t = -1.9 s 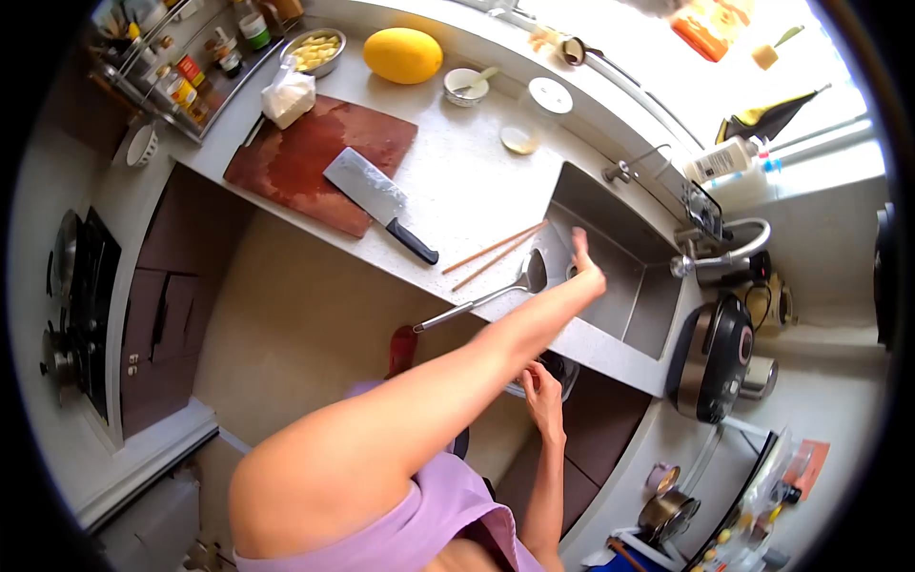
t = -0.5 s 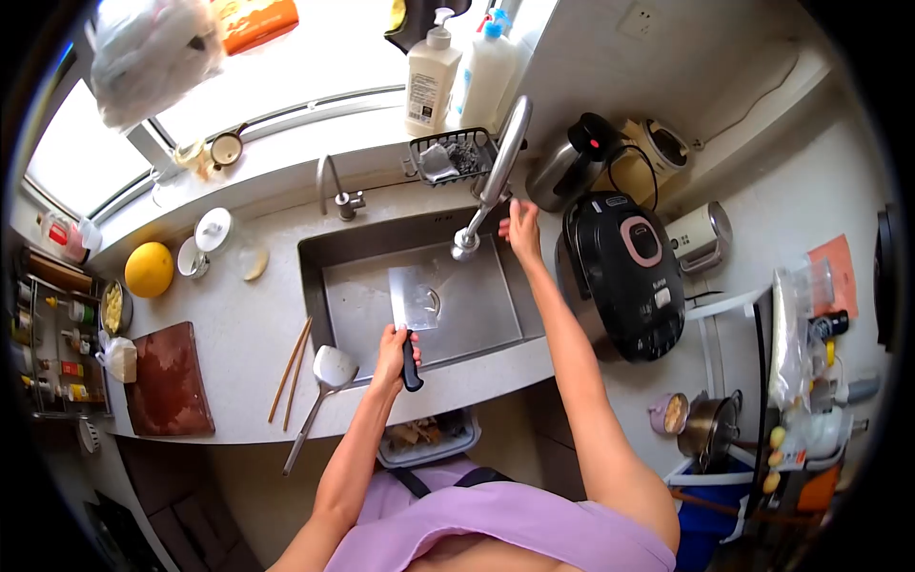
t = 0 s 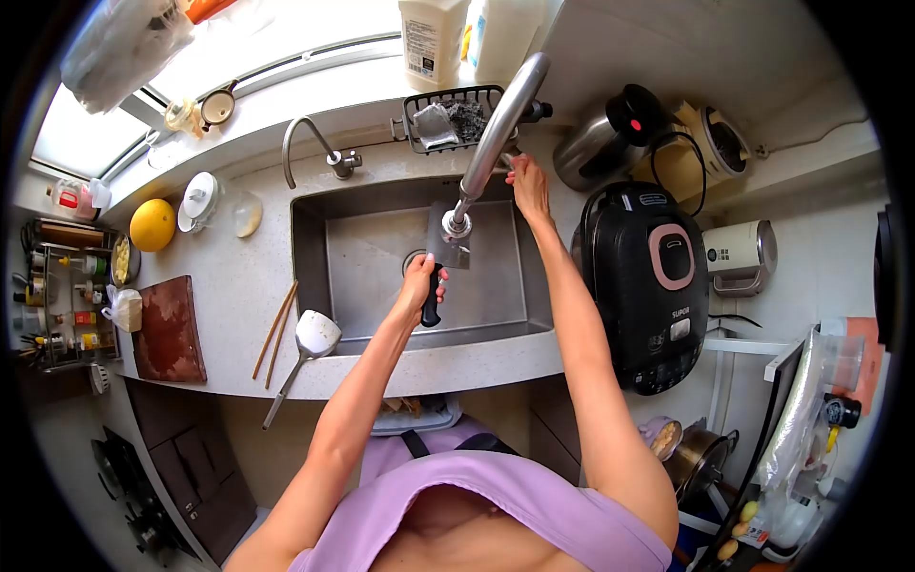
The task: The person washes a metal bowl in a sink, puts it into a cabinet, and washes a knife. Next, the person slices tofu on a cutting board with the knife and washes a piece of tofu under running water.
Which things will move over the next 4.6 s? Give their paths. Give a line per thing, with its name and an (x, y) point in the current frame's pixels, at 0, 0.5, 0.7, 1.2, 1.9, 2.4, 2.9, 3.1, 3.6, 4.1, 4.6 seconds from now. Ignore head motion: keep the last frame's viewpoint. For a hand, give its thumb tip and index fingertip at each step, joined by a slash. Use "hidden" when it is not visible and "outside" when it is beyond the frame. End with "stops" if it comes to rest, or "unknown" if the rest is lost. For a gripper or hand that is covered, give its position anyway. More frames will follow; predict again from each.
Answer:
cleaver with black handle: (445, 250) (441, 260) (445, 266) (416, 248) (424, 253) (407, 253) (410, 266) (413, 264) (278, 318) (167, 331) (168, 334)
left hand: (430, 252)/(437, 261) (429, 256)/(435, 268) (432, 258)/(440, 271) (406, 271)/(407, 265) (399, 275)/(398, 271) (386, 281)/(385, 275) (383, 289)/(380, 288) (381, 284)/(378, 282) (261, 358)/(256, 353) (171, 360)/(160, 364) (172, 371)/(161, 370)
right hand: (519, 156)/(511, 165) (449, 243)/(439, 219) (445, 244)/(441, 213) (480, 257)/(472, 243) (435, 268)/(428, 244) (429, 255)/(422, 235) (489, 177)/(524, 162) (503, 182)/(526, 161) (479, 297)/(481, 273) (398, 242)/(398, 235) (276, 247)/(277, 214)

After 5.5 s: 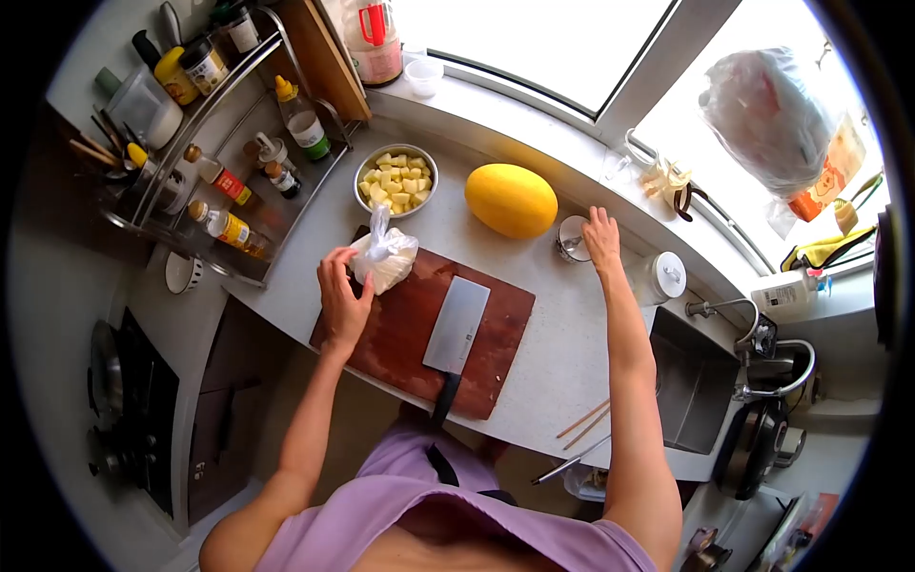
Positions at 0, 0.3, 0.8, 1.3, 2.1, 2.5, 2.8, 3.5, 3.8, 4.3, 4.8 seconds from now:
spoon with pale green handle: (579, 240) (557, 257) (512, 258) stops
block of tofu: hidden hidden hidden (377, 269) (365, 257) (363, 268) (365, 272) (377, 259) (375, 244) (387, 276) (528, 454)
block of tofu: hidden hidden hidden hidden (363, 244) hidden hidden hidden (382, 269) (384, 257) (384, 257)
left hand: (372, 275)/(362, 255) (364, 252)/(360, 245) (371, 266)/(367, 243) (341, 265)/(335, 259) (315, 278)/(312, 247) (325, 281)/(301, 240) (322, 278)/(298, 245) (321, 275)/(302, 247) (338, 262)/(321, 243) (386, 292)/(369, 255) (486, 455)/(476, 466)
right hand: (590, 229)/(590, 227) (568, 264)/(574, 265) (417, 255)/(409, 241) (424, 222)/(425, 220) (388, 251)/(391, 239) (351, 250)/(369, 229) (346, 258)/(364, 230) (354, 251)/(359, 230) (358, 247)/(368, 229) (411, 251)/(387, 260) (659, 438)/(560, 428)

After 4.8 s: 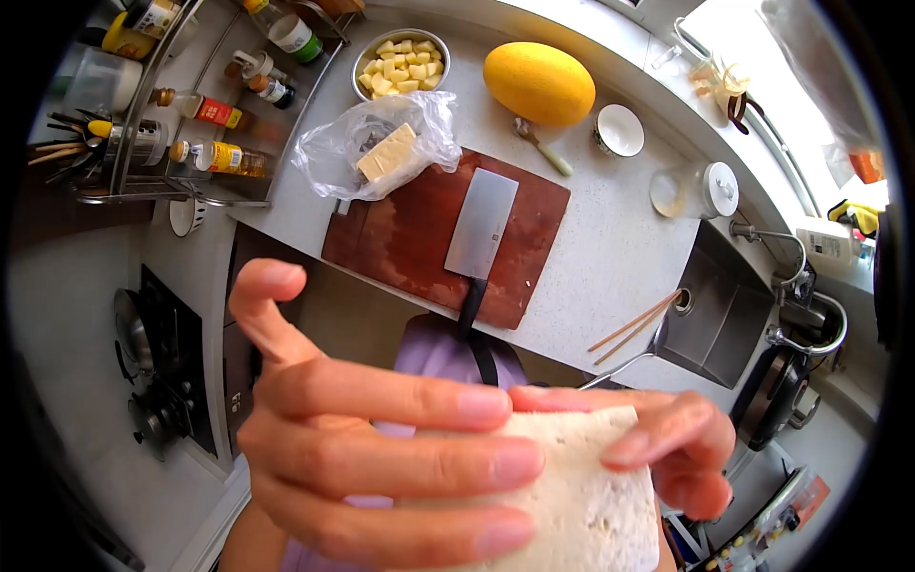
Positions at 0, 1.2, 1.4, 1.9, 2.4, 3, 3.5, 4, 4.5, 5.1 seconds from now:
block of tofu: (550, 490) (632, 313) (629, 321) (619, 322) (613, 321) (588, 308) (584, 297) (570, 286) (584, 290) (619, 327)
left hand: (487, 503)/(474, 508) (621, 306)/(622, 276) (618, 305)/(621, 279) (611, 317)/(611, 281) (604, 336)/(607, 277) (395, 154)/(384, 137) (404, 176)/(390, 140) (388, 184)/(377, 144) (534, 295)/(542, 234) (588, 344)/(599, 283)
right hand: (721, 477)/(602, 439) (637, 332)/(664, 276) (637, 327)/(643, 284) (675, 313)/(650, 296) (635, 330)/(642, 282) (600, 319)/(592, 280) (595, 310)/(589, 272) (576, 310)/(580, 261) (578, 318)/(605, 262) (614, 362)/(655, 310)

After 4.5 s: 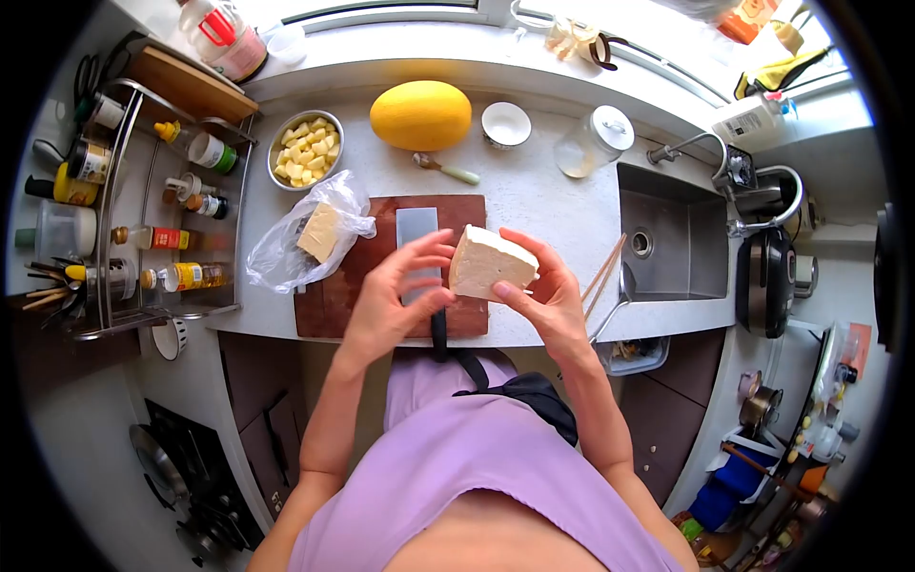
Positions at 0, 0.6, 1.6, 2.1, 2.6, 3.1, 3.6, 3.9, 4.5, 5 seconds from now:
block of tofu: (492, 265) (528, 279) (542, 293) (528, 284) (522, 275) (628, 270) (699, 266) (709, 239) (702, 232) (701, 226)
left hand: (450, 285)/(441, 237) (508, 304)/(496, 253) (518, 301)/(502, 221) (505, 285)/(501, 229) (522, 290)/(511, 240) (634, 270)/(626, 250) (702, 256)/(696, 253) (709, 230)/(705, 228) (706, 231)/(699, 222) (697, 219)/(698, 219)
right hand: (495, 288)/(502, 235) (536, 308)/(551, 251) (578, 298)/(559, 244) (567, 272)/(541, 242) (576, 268)/(552, 244) (723, 313)/(704, 308) (757, 193)/(744, 200) (746, 187)/(739, 191) (725, 211)/(720, 207) (701, 223)/(699, 217)

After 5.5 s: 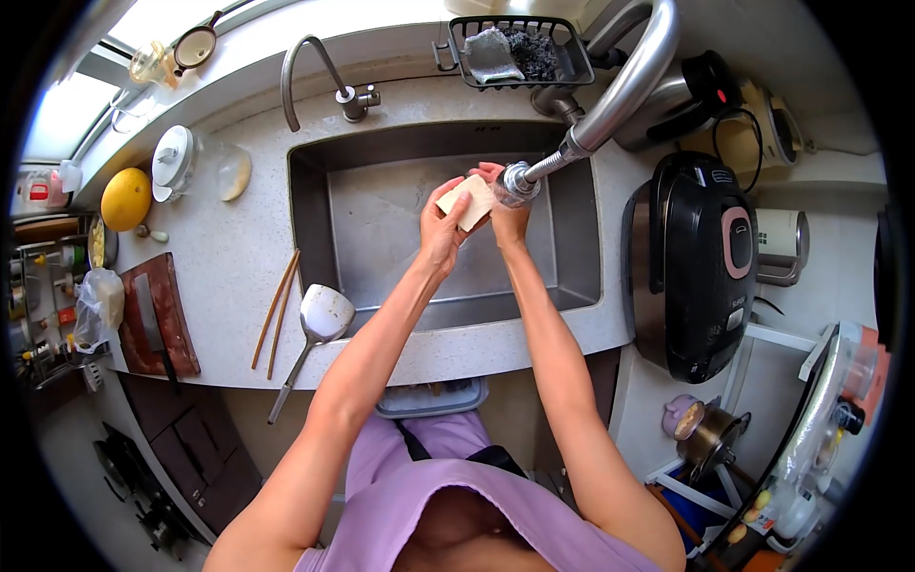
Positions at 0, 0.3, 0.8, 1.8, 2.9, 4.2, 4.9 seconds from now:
left hand: (456, 187)/(463, 178) (449, 172)/(456, 172) (478, 191)/(475, 180) (480, 205)/(481, 173) (457, 172)/(481, 170) (431, 179)/(463, 178) (450, 174)/(473, 171)
right hand: (481, 180)/(484, 165) (460, 205)/(478, 163) (489, 183)/(488, 171) (493, 180)/(495, 169) (470, 188)/(473, 162) (460, 197)/(472, 176) (467, 207)/(477, 181)

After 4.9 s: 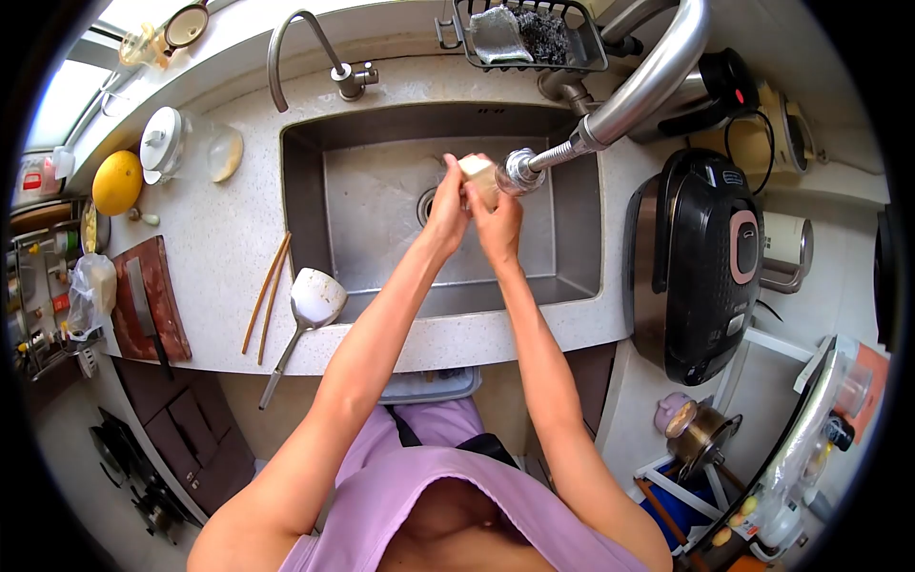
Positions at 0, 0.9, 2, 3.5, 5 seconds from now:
left hand: (449, 157)/(473, 155) (465, 153)/(505, 151) (462, 168)/(478, 160) (460, 168)/(461, 159) (472, 171)/(465, 170)
right hand: (466, 193)/(477, 165) (465, 193)/(485, 150) (485, 163)/(491, 158) (480, 167)/(476, 157) (553, 108)/(581, 91)

